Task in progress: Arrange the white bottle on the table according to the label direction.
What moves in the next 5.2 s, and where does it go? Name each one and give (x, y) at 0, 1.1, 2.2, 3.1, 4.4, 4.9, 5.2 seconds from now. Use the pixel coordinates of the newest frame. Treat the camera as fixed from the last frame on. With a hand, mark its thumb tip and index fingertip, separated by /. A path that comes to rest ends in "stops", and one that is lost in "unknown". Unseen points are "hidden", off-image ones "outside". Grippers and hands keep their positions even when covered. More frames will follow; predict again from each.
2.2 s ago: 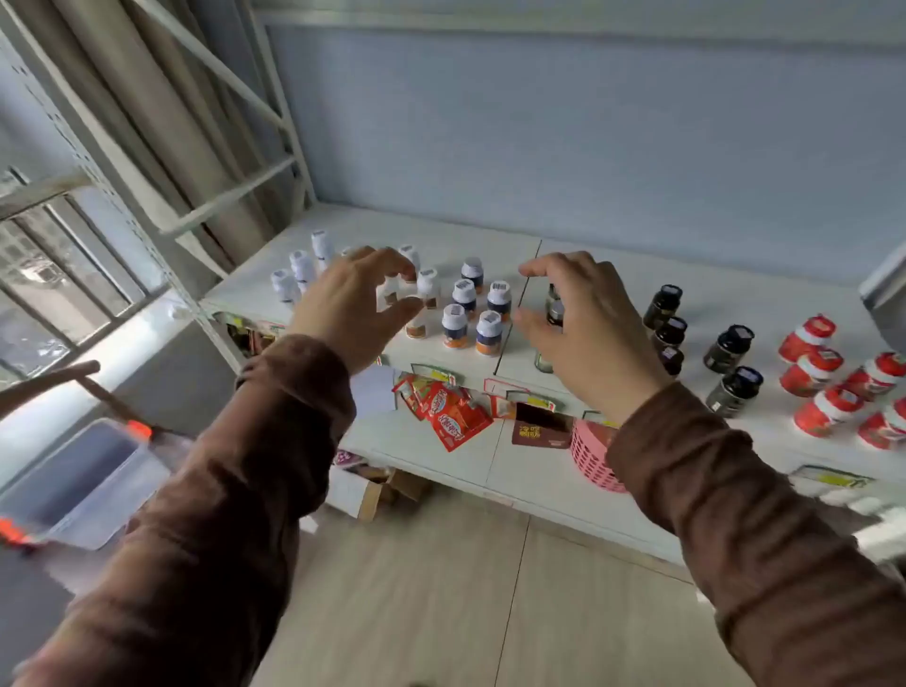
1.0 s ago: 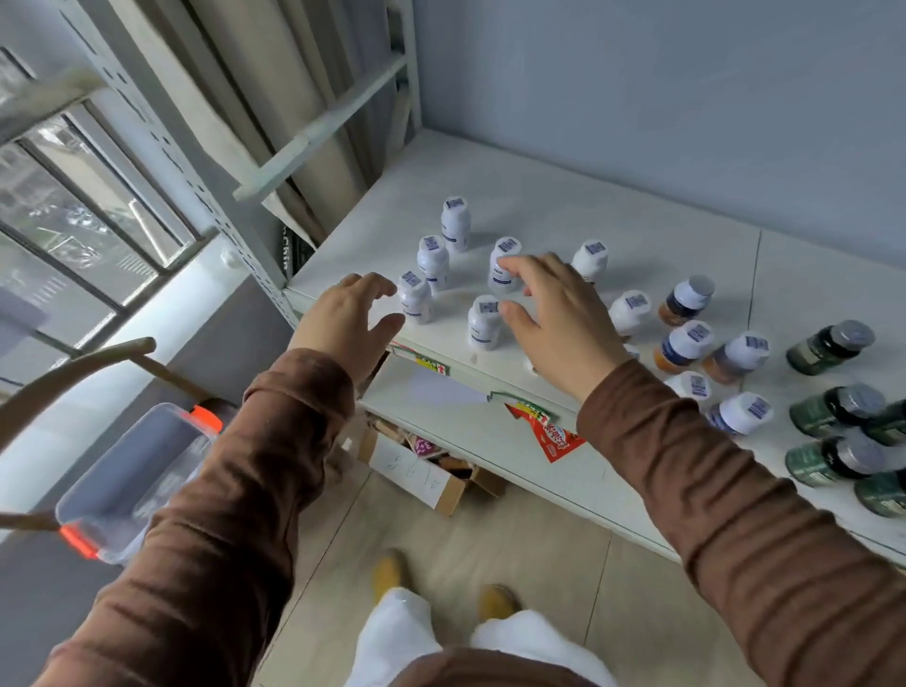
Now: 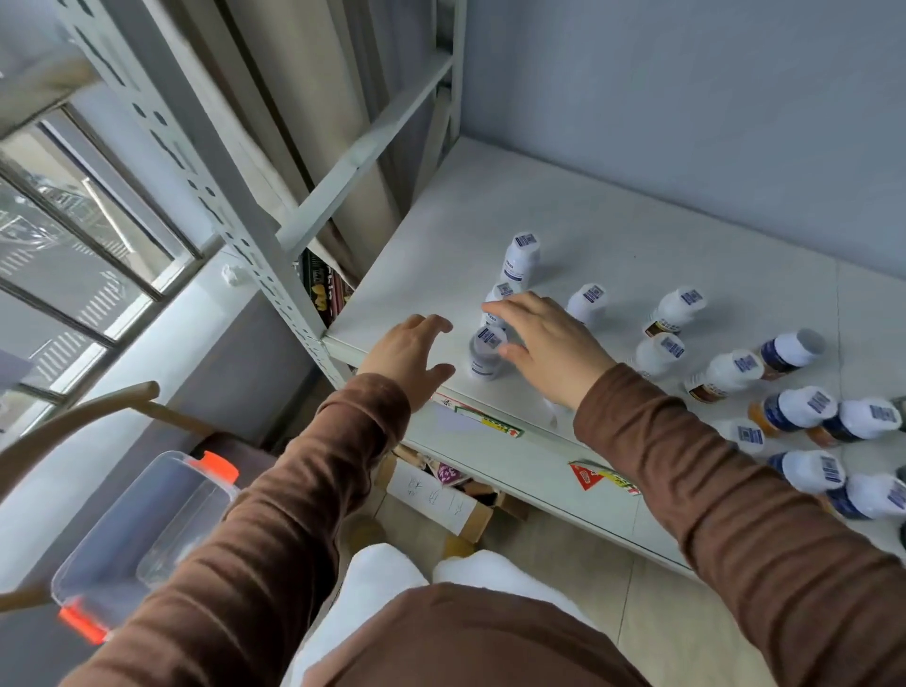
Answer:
white bottle with blue print: (486, 351) (463, 296) (487, 351) stops
white bottle with blue print: (500, 299) (500, 299) (500, 299) (482, 231) (505, 306) stops
left hand: (451, 362)/(449, 325) (443, 269)/(493, 301) (445, 319)/(455, 279) (467, 208)/(502, 234) (474, 296)/(473, 268) (475, 275)/(476, 247) (477, 277)/(481, 244)
right hand: (505, 342)/(487, 303) (461, 234)/(481, 250) (504, 321)/(505, 293) (486, 168)/(511, 201) (507, 309)/(505, 282) (547, 248)/(545, 225) (538, 256)/(507, 239)

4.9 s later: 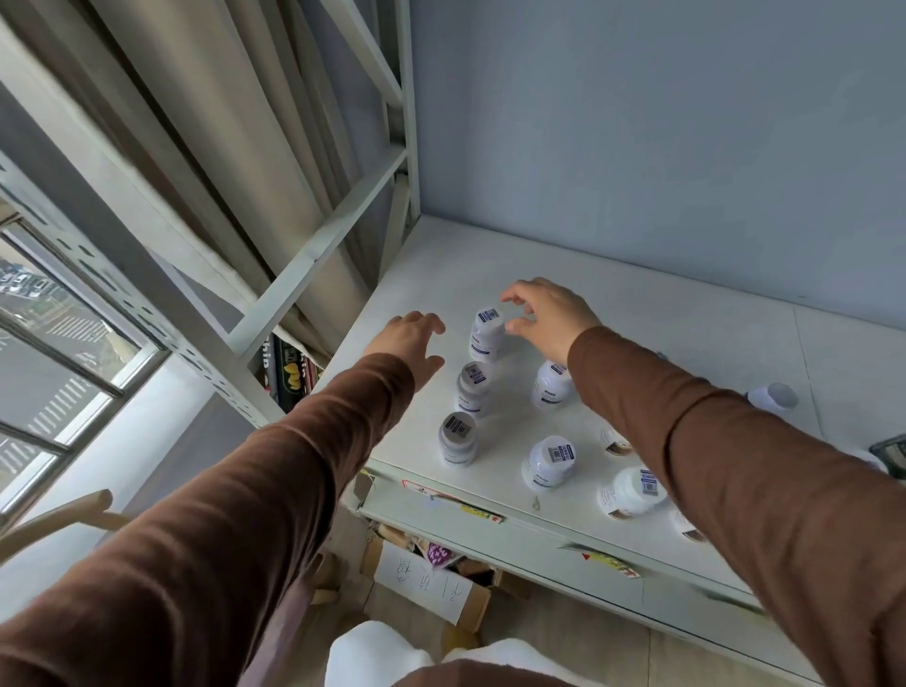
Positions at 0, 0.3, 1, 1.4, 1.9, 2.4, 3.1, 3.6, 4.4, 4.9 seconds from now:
white bottle with blue print: (486, 333) (482, 340) (447, 256) (463, 255) (491, 329) (484, 336) stops
white bottle with blue print: (548, 462) (548, 462) (548, 462) (548, 462) (548, 462) (548, 462) (546, 460) (532, 450) (561, 432) (547, 462)
left hand: (441, 355)/(441, 326) (444, 356)/(446, 322) (428, 238)/(477, 274) (482, 294)/(454, 278) (450, 333)/(441, 303) (444, 350)/(438, 327) (503, 489)/(495, 455) (571, 506)/(534, 466) (613, 478)/(571, 443) (525, 499)/(502, 454)
right hand: (510, 324)/(505, 301) (503, 330)/(471, 315) (443, 185)/(479, 222) (464, 239)/(463, 211) (493, 328)/(484, 302) (491, 338)/(479, 305) (565, 462)/(541, 439) (568, 455)/(544, 430) (583, 445)/(566, 393) (557, 466)/(538, 445)

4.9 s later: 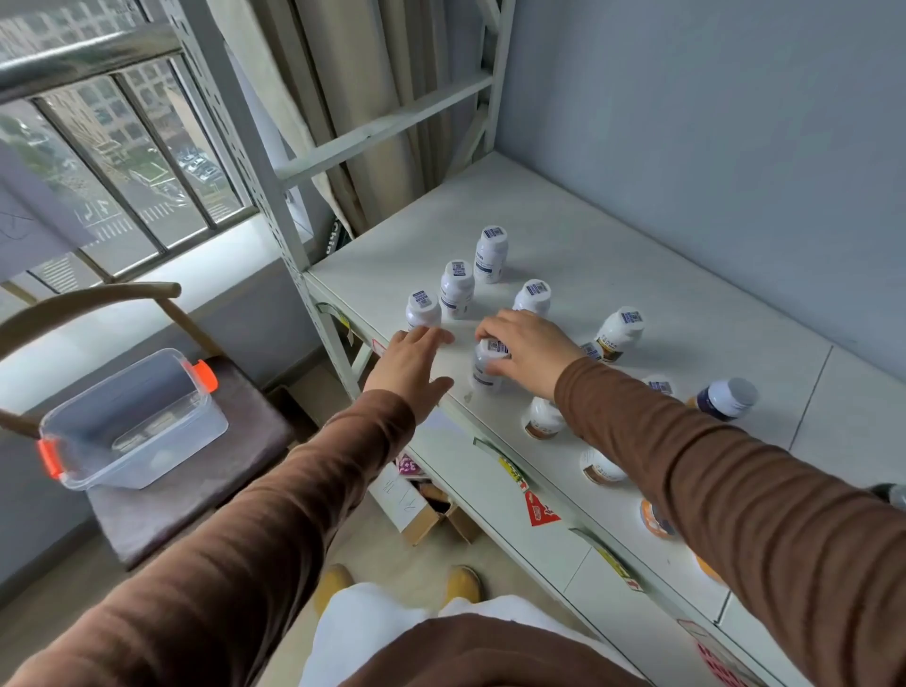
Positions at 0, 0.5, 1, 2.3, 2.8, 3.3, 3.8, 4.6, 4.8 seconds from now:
white bottle with blue print: (531, 300) (527, 306) (529, 278) (536, 299) (523, 316) (548, 321) stops
white bottle with brown band: (544, 416) (544, 416) (544, 416) (544, 416) (544, 416) (544, 416) (547, 397) (559, 404) (556, 416)
left hand: (452, 375)/(449, 335) (483, 300)/(488, 263) (521, 310)/(513, 267) (496, 289)/(488, 259) (480, 289)/(479, 271) (518, 384)/(517, 355) (563, 431)/(546, 397) (571, 443)/(557, 393) (531, 452)/(526, 393)
right hand: (489, 359)/(481, 338) (539, 291)/(535, 271) (545, 273)/(541, 251) (537, 294)/(537, 272) (528, 320)/(520, 291) (568, 388)/(553, 357) (562, 385)/(561, 365) (566, 410)/(565, 370) (558, 421)/(554, 385)

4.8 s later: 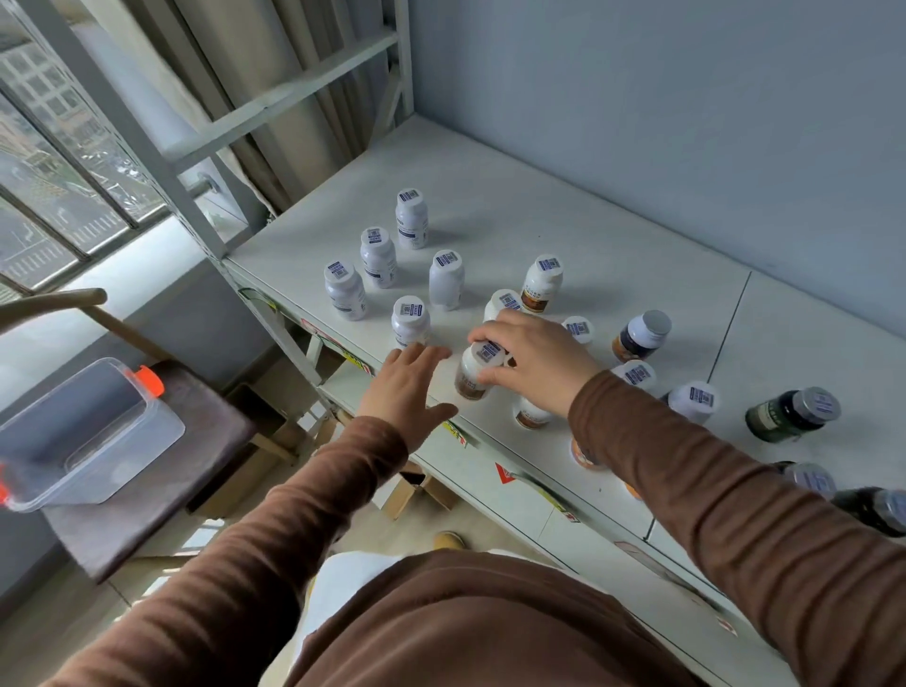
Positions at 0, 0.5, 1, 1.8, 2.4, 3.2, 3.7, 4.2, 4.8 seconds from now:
white bottle with brown band: (503, 306) (499, 314) (503, 301) (514, 241) (502, 323) stops
white bottle with brown band: (541, 283) (541, 283) (541, 283) (541, 283) (541, 283) (540, 282) (504, 220) (506, 262) (555, 276)
left hand: (459, 407)/(451, 351) (445, 351)/(446, 300) (475, 316)/(472, 274) (523, 279)/(509, 257) (480, 300)/(482, 264) (508, 273)/(508, 244) (491, 200)/(517, 229) (522, 304)/(495, 261) (520, 287)/(512, 247)
right hand: (477, 373)/(472, 338) (485, 341)/(482, 311) (516, 297)/(501, 273) (517, 231)/(524, 211) (519, 313)/(492, 297) (560, 275)/(534, 258) (512, 148)/(539, 188) (501, 254)/(511, 224) (559, 271)/(548, 249)

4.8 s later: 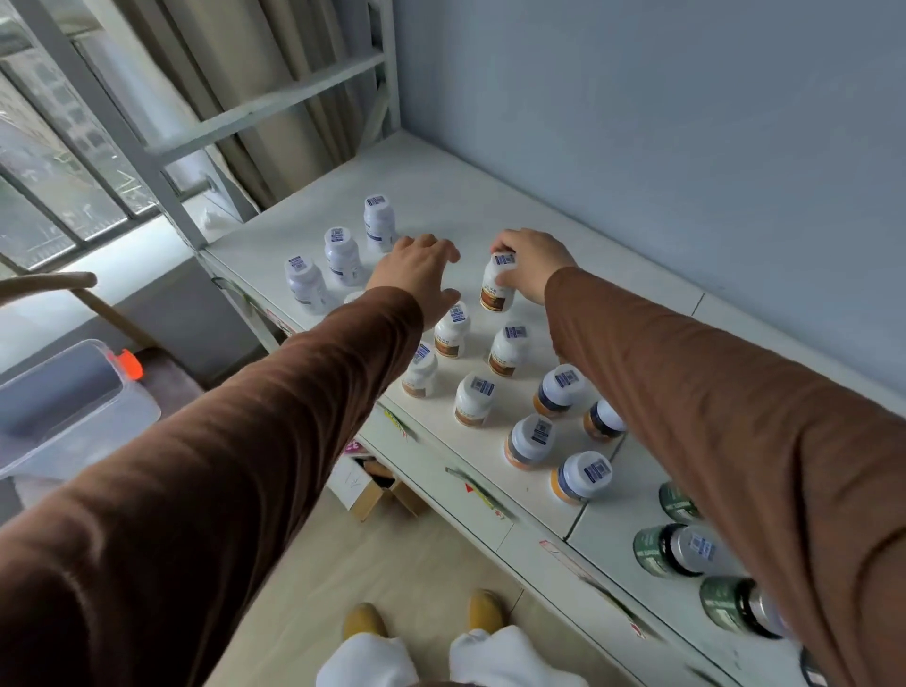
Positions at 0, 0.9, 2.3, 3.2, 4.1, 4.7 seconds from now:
white bottle with brown band: (508, 348) (508, 348) hidden (517, 353) (587, 284) (529, 355)
left hand: (459, 289)/(455, 251) (448, 405)/(439, 371) (480, 442)/(457, 390) (488, 353)/(489, 326) (582, 290)/(579, 285) (497, 329)/(507, 291)
right hand: (503, 277)/(496, 257) (479, 401)/(455, 373) (485, 403)/(475, 370) (524, 341)/(505, 318) (586, 229)/(581, 239) (518, 350)/(527, 325)

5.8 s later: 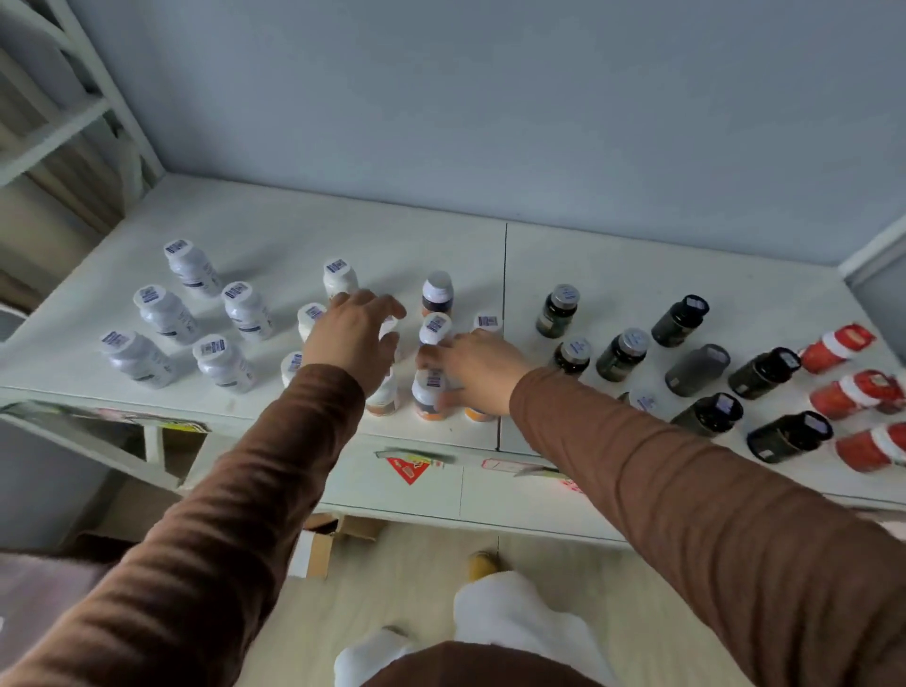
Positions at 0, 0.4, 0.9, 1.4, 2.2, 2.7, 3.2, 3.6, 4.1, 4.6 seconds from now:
white bottle with blue and orange label: (430, 392) (439, 311) (442, 312) (442, 381) (433, 391) stops
white bottle with blue and orange label: (435, 333) (435, 333) (435, 333) (435, 333) (435, 333) (405, 302) (274, 266) (329, 248) (447, 317) (440, 345)
left hand: (391, 328)/(399, 310) (434, 338)/(417, 320) (428, 319)/(450, 327) (385, 349)/(396, 314) (357, 357)/(356, 338) (391, 334)/(363, 299) (257, 250)/(320, 271) (367, 276)/(330, 261) (405, 325)/(376, 284) (410, 333)/(388, 304)
right hand: (436, 393)/(429, 366) (447, 300)/(471, 289) (425, 266)/(451, 277) (439, 373)/(439, 360) (434, 328)/(428, 311) (410, 292)/(407, 268) (229, 175)/(287, 215) (324, 223)/(296, 199) (443, 320)/(449, 296) (437, 353)/(442, 329)

